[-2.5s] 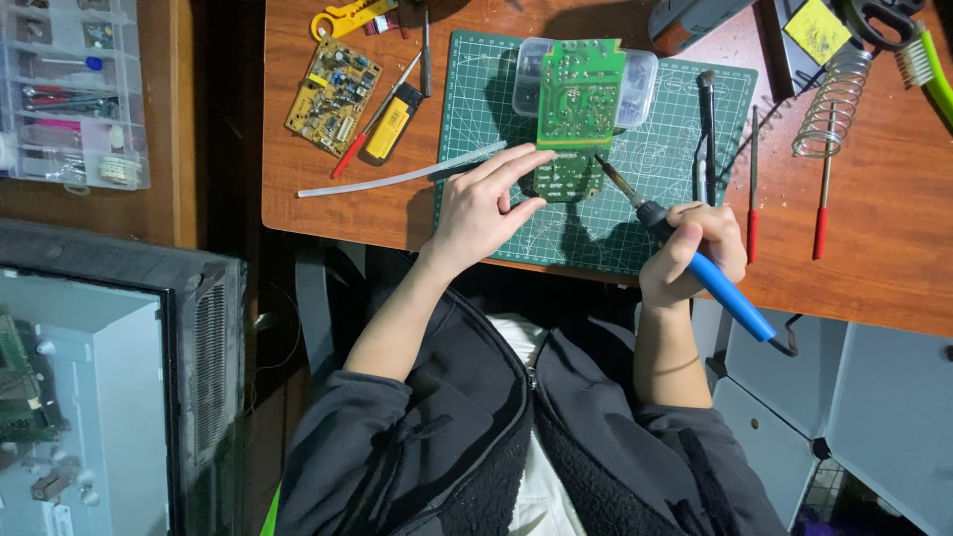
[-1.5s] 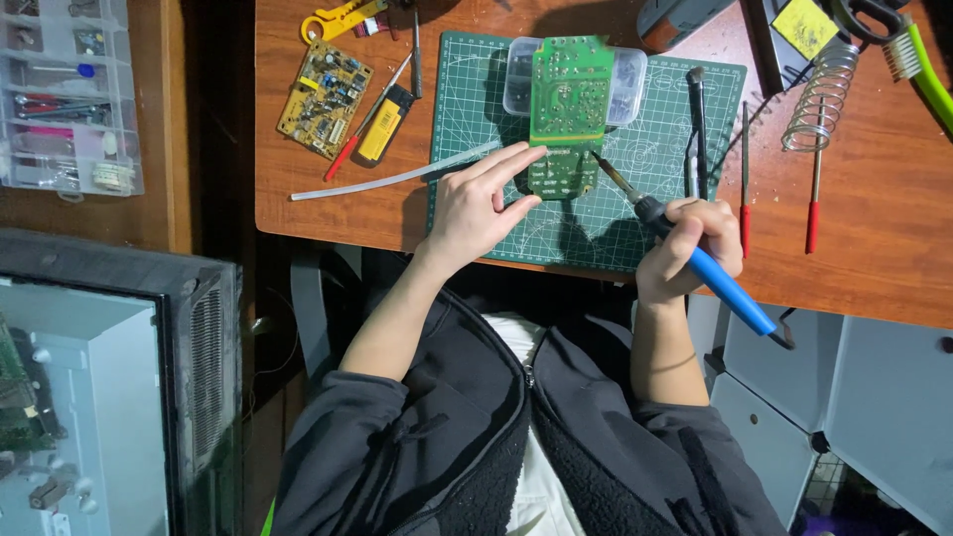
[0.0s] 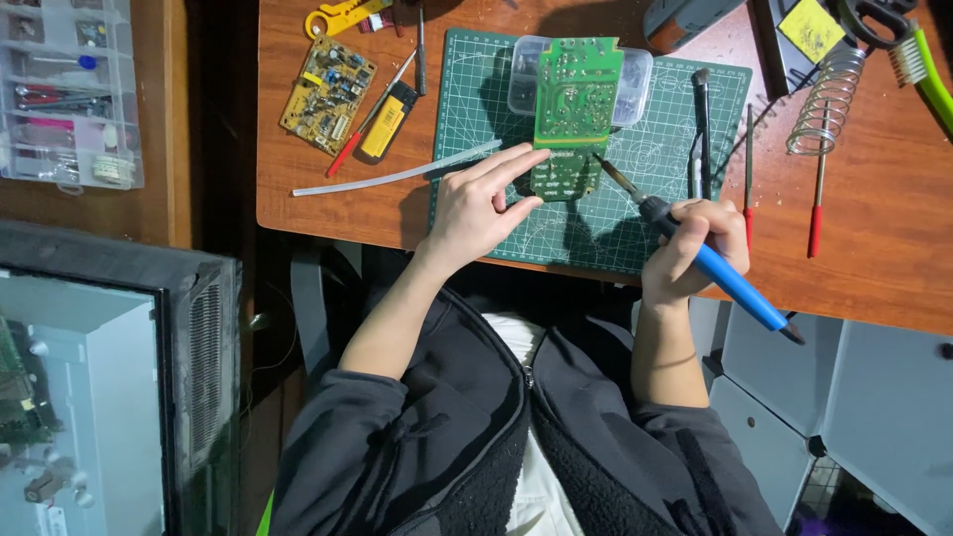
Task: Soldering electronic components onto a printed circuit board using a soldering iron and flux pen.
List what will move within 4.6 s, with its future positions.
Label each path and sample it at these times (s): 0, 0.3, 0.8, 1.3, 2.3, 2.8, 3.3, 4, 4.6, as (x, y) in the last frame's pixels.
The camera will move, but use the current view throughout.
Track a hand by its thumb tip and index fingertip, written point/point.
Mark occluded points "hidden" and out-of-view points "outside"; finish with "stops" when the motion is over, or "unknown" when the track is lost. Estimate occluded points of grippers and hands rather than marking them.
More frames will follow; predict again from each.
blue-handled soldering iron: (694, 250) (693, 250) (697, 253) (695, 251) (699, 242) (703, 240) (702, 242) (680, 262) (674, 262)
right hand: (705, 215)/(682, 218) (699, 212)/(679, 216) (712, 220)/(689, 223) (707, 217)/(684, 226) (714, 206)/(686, 213) (722, 204)/(690, 211) (720, 206)/(689, 213) (689, 230)/(672, 232) (678, 231)/(664, 232)

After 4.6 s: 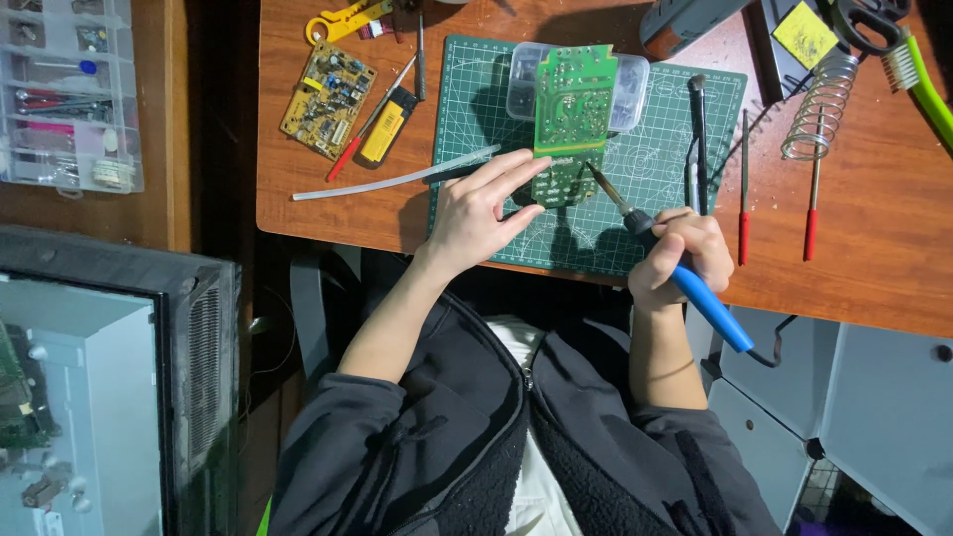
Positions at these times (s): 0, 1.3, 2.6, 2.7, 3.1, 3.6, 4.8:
blue-handled soldering iron: (672, 265) (674, 268) (680, 262) (684, 262) (684, 263) (675, 262) (779, 259)
right hand: (675, 234)/(662, 235) (678, 234)/(663, 239) (684, 226)/(666, 233) (692, 227)/(674, 232) (691, 229)/(674, 235) (678, 227)/(665, 235) (798, 220)/(763, 240)

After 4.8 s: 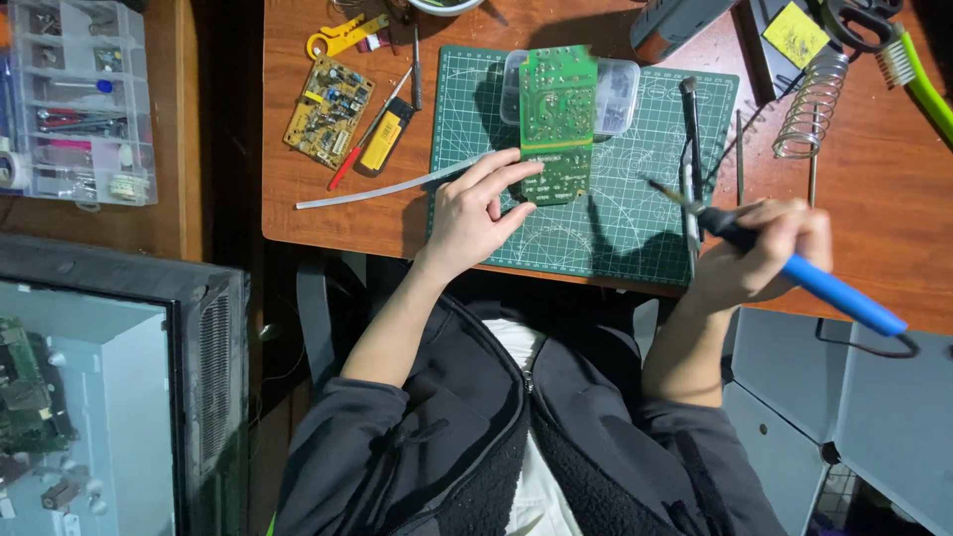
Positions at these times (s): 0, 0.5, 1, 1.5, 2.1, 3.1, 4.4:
blue-handled soldering iron: (774, 256) (687, 254) (674, 253) (674, 253) (670, 249) (679, 252) (677, 252)
right hand: (792, 216)/(758, 237) (692, 214)/(672, 227) (672, 213)/(655, 224) (671, 216)/(654, 222) (665, 208)/(652, 218) (680, 212)/(661, 223) (676, 216)/(658, 224)

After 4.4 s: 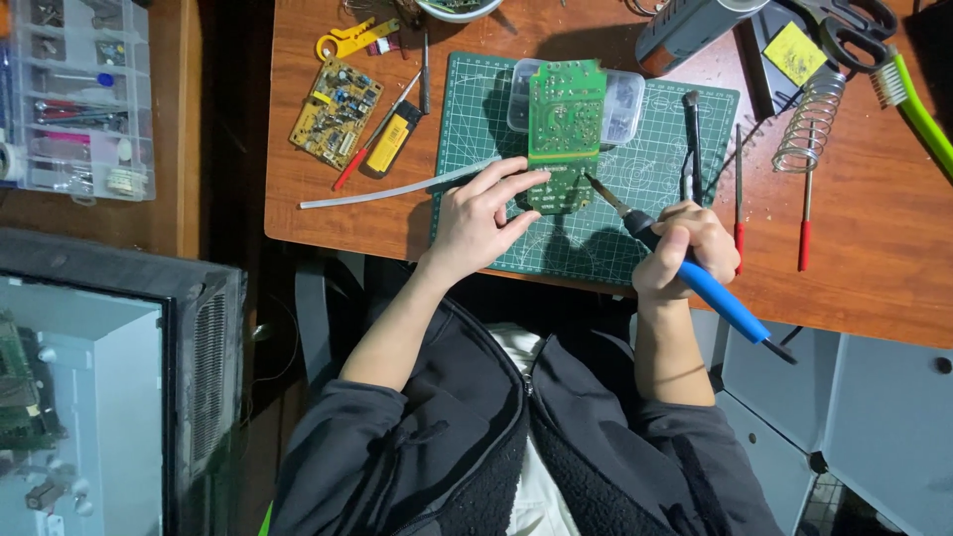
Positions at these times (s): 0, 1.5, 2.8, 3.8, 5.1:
blue-handled soldering iron: (677, 262) (675, 260) (676, 260) (680, 276) (724, 304)
right hand: (677, 227)/(659, 234) (678, 223)/(660, 231) (678, 220)/(659, 230) (679, 243)/(658, 251) (737, 284)/(704, 286)

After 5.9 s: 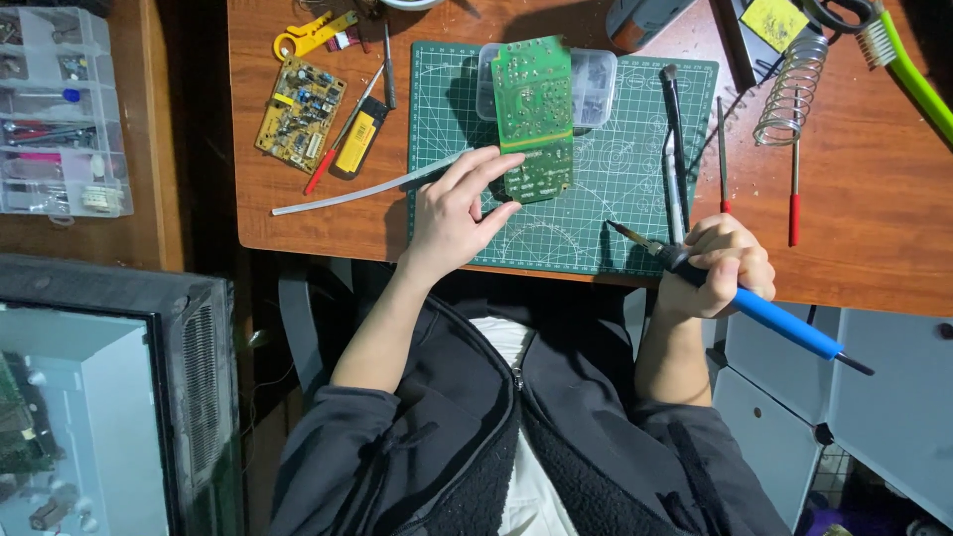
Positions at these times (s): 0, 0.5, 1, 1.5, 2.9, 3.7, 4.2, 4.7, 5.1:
blue-handled soldering iron: (724, 290) (692, 274) (664, 268) (657, 267) (657, 270) (652, 267) (652, 268) stops
right hand: (733, 263)/(702, 276) (709, 249)/(681, 255) (677, 236)/(650, 243) (662, 235)/(639, 238) (662, 245)/(641, 245) (652, 238)/(633, 241) (654, 239)/(633, 241) (655, 244)/(634, 244) (665, 245)/(639, 245)

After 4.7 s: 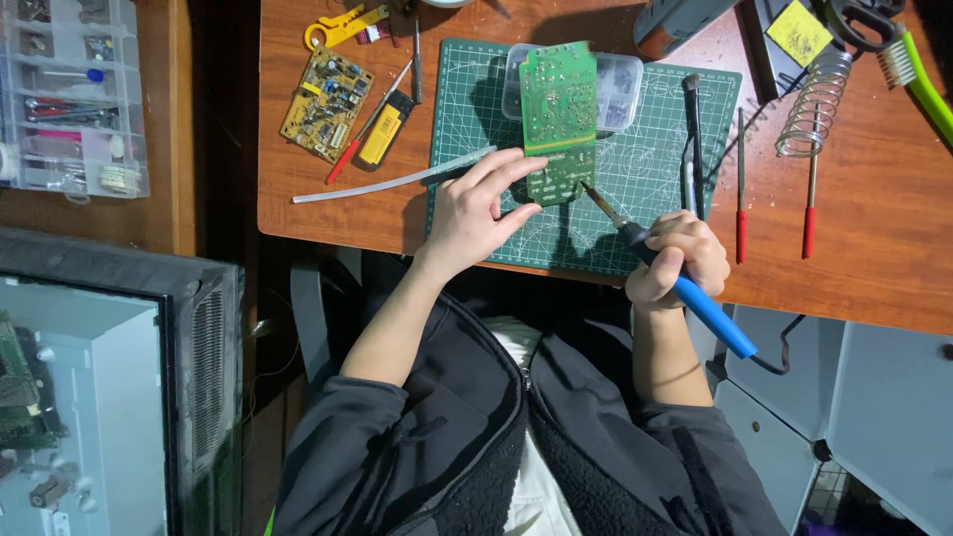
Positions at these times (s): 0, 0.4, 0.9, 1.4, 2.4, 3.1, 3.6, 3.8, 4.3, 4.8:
blue-handled soldering iron: (667, 275) (672, 278) (673, 273) (722, 276) (751, 257) (737, 269) (786, 262) (781, 228) (800, 184) (792, 177)
left hand: (534, 206)/(543, 163) (535, 206)/(544, 163) (535, 206)/(544, 163) (531, 202)/(540, 157) (530, 201)/(541, 152) (521, 194)/(547, 154) (523, 189)/(545, 146) (519, 192)/(539, 146) (520, 198)/(518, 134) (493, 183)/(479, 148)
right hand: (672, 249)/(649, 249) (681, 251)/(655, 250) (677, 248)/(653, 245) (737, 251)/(705, 257) (779, 255)/(748, 234) (734, 262)/(738, 235) (773, 246)/(791, 227) (758, 224)/(794, 197) (776, 204)/(815, 169) (720, 205)/(800, 190)

